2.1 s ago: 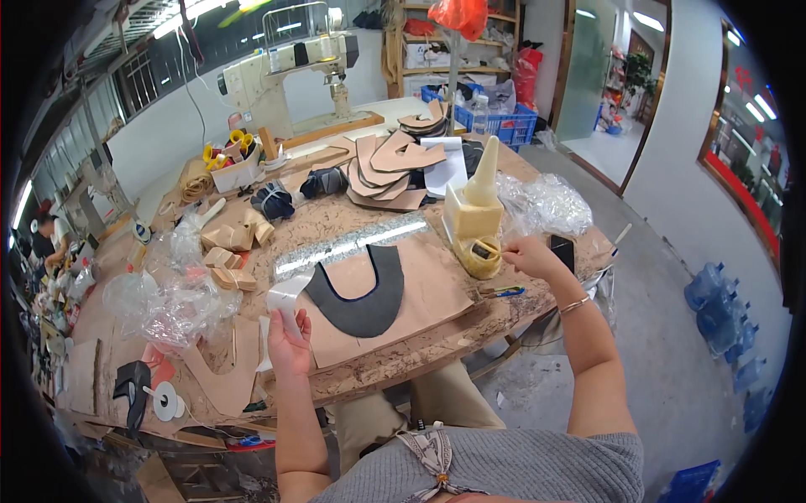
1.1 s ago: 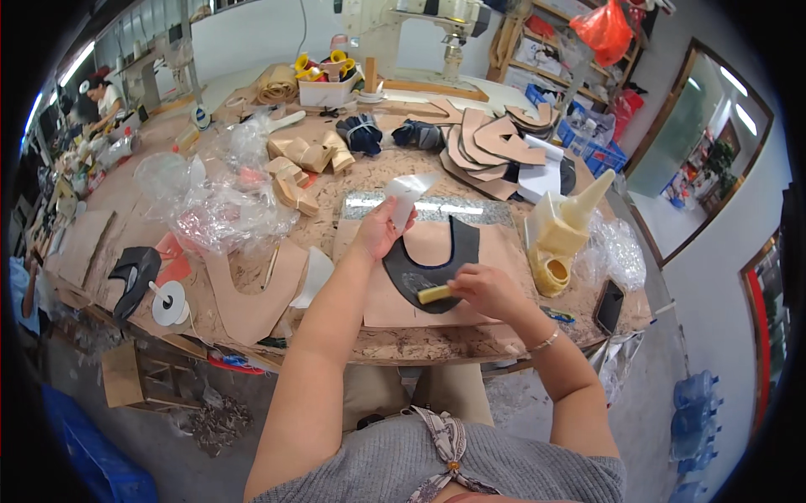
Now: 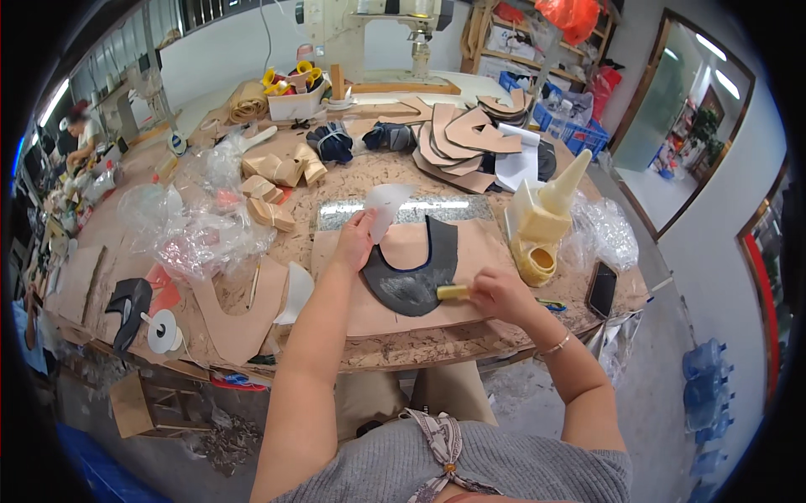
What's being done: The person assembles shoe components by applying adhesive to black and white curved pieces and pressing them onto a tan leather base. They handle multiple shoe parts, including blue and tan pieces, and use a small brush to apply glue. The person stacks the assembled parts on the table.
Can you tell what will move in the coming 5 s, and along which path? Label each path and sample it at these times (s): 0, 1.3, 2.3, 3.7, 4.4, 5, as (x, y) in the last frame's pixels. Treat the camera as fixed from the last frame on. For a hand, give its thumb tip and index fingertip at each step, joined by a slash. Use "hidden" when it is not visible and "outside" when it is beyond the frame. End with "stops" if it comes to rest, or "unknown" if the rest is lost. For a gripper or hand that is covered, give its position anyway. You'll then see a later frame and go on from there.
small yellow glue brush: (457, 292) (449, 317) (569, 278) stops
white curved toe piece: (385, 207) (385, 207) (399, 280) (413, 288) (401, 285) (410, 285)
left hand: (370, 207)/(381, 207) (370, 206)/(380, 206) (399, 279)/(403, 266) (391, 289)/(380, 267) (442, 337)/(418, 288) (297, 328)/(286, 309)
right hand: (476, 293)/(477, 289) (467, 311)/(470, 307) (563, 287)/(570, 278) (429, 278)/(445, 253) (433, 292)/(431, 280) (562, 286)/(568, 278)

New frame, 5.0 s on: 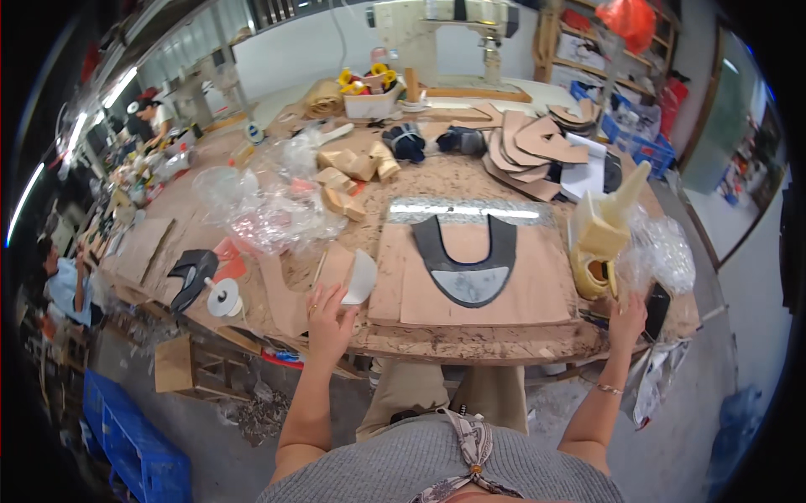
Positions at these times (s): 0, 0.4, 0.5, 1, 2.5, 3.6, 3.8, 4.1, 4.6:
small yellow glue brush: (613, 283) (614, 271) (569, 274) (452, 263) (508, 264) (613, 284) (616, 301) stops
tan U-shaped leather lining: (293, 314) (293, 314) (293, 314) (293, 314) (293, 314) (293, 314) (317, 293) (314, 293) (405, 287)
left hand: (356, 309)/(349, 289) (420, 263)/(425, 250) (429, 255)/(435, 247) (433, 255)/(440, 251) (432, 260)/(445, 255) (384, 276)/(380, 255) (330, 305)/(319, 287) (309, 300)/(304, 293) (423, 322)/(427, 306)
right hand: (616, 303)/(623, 295) (616, 295)/(619, 287) (581, 295)/(582, 286) (475, 273)/(479, 271) (527, 276)/(531, 275) (618, 305)/(632, 286) (600, 302)/(615, 286) (483, 310)/(483, 298) (428, 296)/(424, 274)

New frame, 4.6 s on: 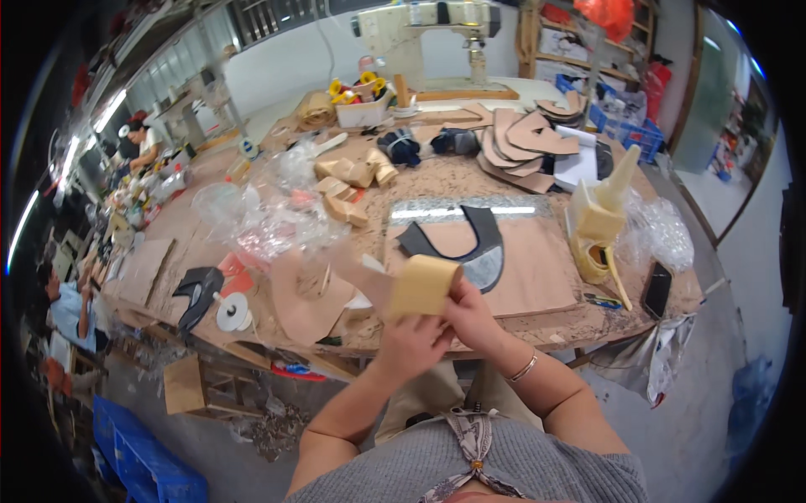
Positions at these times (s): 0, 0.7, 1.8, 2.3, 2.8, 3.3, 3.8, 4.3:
tan U-shaped leather lining: (416, 285) (570, 259) (483, 271) (483, 269) (467, 262) stops
left hand: (433, 320)/(436, 304) (442, 271)/(447, 258) (460, 272)/(441, 270) (463, 276)/(446, 271) (429, 233)/(413, 205) (429, 238)/(415, 211) (459, 253)/(434, 222) (507, 306)/(497, 265)
right hand: (436, 295)/(429, 274) (604, 229)/(582, 220) (500, 258)/(505, 243) (498, 262)/(510, 233) (475, 289)/(471, 286) (474, 286)/(472, 287) (474, 289)/(468, 284) (517, 231)/(520, 215)

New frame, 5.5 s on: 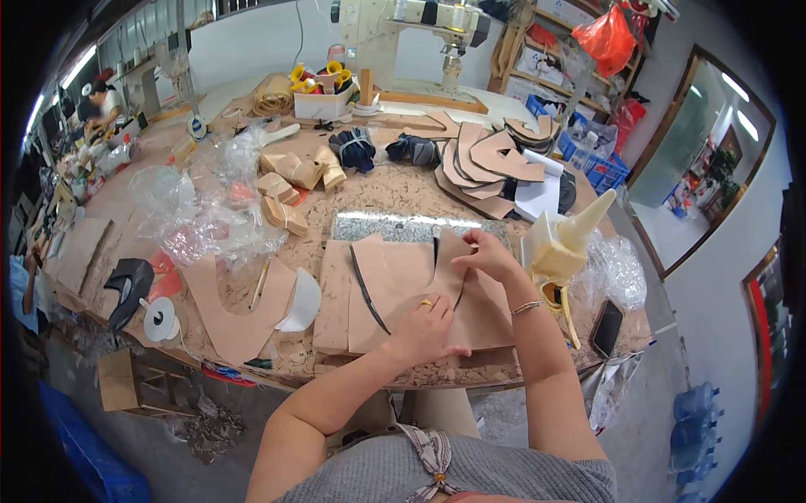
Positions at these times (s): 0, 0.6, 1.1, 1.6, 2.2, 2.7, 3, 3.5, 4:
left hand: (466, 352)/(447, 307) (428, 312)/(431, 301) (428, 325)/(422, 308) (434, 335)/(439, 323) (461, 318)/(444, 285) (468, 345)/(441, 287) (466, 354)/(439, 297) (459, 317)/(441, 302) (443, 311)/(437, 306)
right hand: (457, 257)/(459, 244) (459, 320)/(452, 282) (448, 280)/(446, 272) (445, 261)/(447, 256) (442, 264)/(459, 254) (437, 283)/(436, 261) (433, 259)/(438, 233) (450, 252)/(450, 250) (459, 301)/(460, 296)

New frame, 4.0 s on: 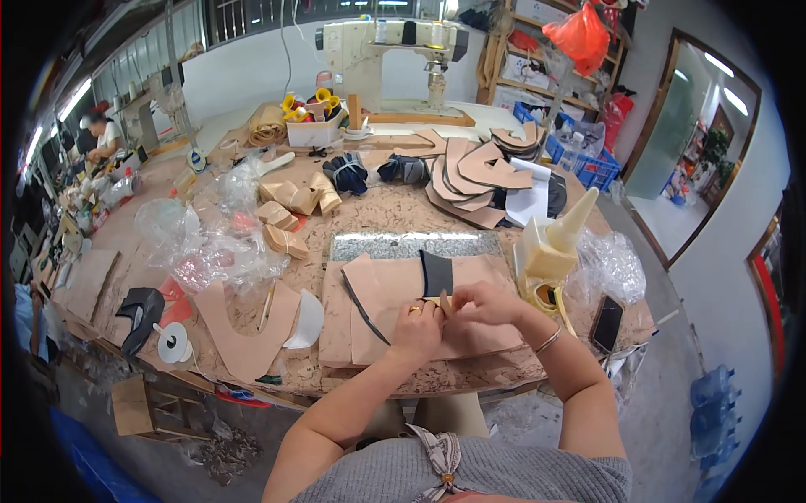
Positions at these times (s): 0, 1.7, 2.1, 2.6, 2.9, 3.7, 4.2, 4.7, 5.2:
tan U-shaped leather lining: (393, 309) (399, 309) (400, 309) (407, 304) (408, 303) (487, 169) (476, 171) hidden hidden
stack of blue and tan shoe uppers: (471, 175) (471, 175) (471, 175) (471, 175) (471, 175) (471, 175) (468, 176) (456, 120) (411, 227)
left hand: (442, 321)/(436, 317) (448, 348)/(430, 313) (410, 327)/(386, 292) (413, 309)/(395, 271) (423, 358)/(419, 315) (486, 187)/(487, 172) (472, 202)/(473, 180) (435, 142)/(430, 131) (386, 249)/(386, 230)
right hand: (456, 310)/(457, 305) (421, 305)/(418, 283) (409, 343)/(406, 314) (420, 321)/(407, 305) (436, 274)/(445, 258) (437, 257)/(447, 243) (436, 255)/(447, 242) (431, 247)/(442, 233) (443, 234)/(441, 220)

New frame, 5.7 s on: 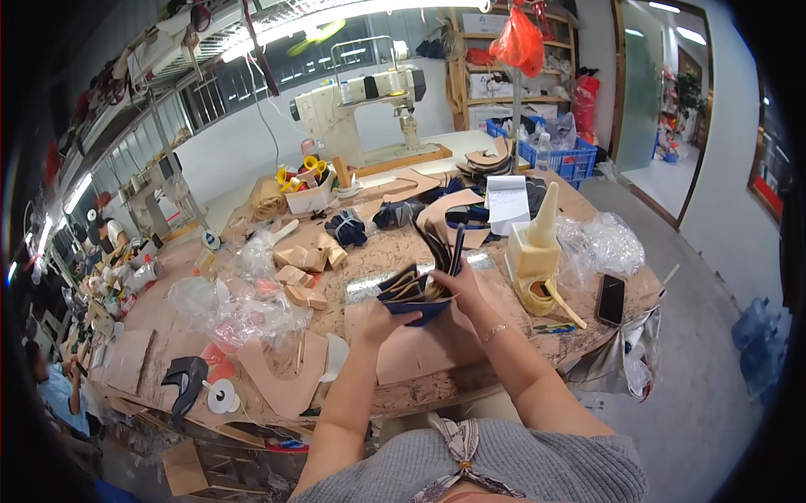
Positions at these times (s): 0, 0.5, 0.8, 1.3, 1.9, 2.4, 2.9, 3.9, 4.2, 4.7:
small yellow glue brush: (563, 304) (563, 304) (563, 304) (563, 304) (563, 304) (563, 304) (563, 304) (563, 304) (547, 289) (565, 309)
stack of blue and tan shoe uppers: (422, 283) (365, 284) (369, 283) (365, 285) (371, 281) (379, 292) (383, 275) (411, 289) (376, 277) (267, 317)
single blue and tan shoe upper: (441, 213) (441, 213) (431, 218) (370, 206) (344, 266) (363, 278) (398, 272) (434, 294) (405, 283) (285, 321)
left hand: (419, 320)/(415, 285) (346, 281)/(354, 268) (348, 283)/(359, 271) (345, 278)/(363, 270) (367, 281)/(368, 270) (369, 288)/(372, 276) (424, 306)/(407, 277) (372, 300)/(378, 285) (332, 294)/(344, 274) (234, 350)/(230, 324)
right hand: (431, 274)/(444, 257) (426, 250)/(440, 234) (443, 248)/(453, 230) (398, 219)/(398, 216) (463, 214)/(463, 210) (384, 307)/(374, 271) (404, 350)/(402, 276) (433, 310)/(434, 292) (553, 297)/(550, 289) (645, 286)/(643, 286)

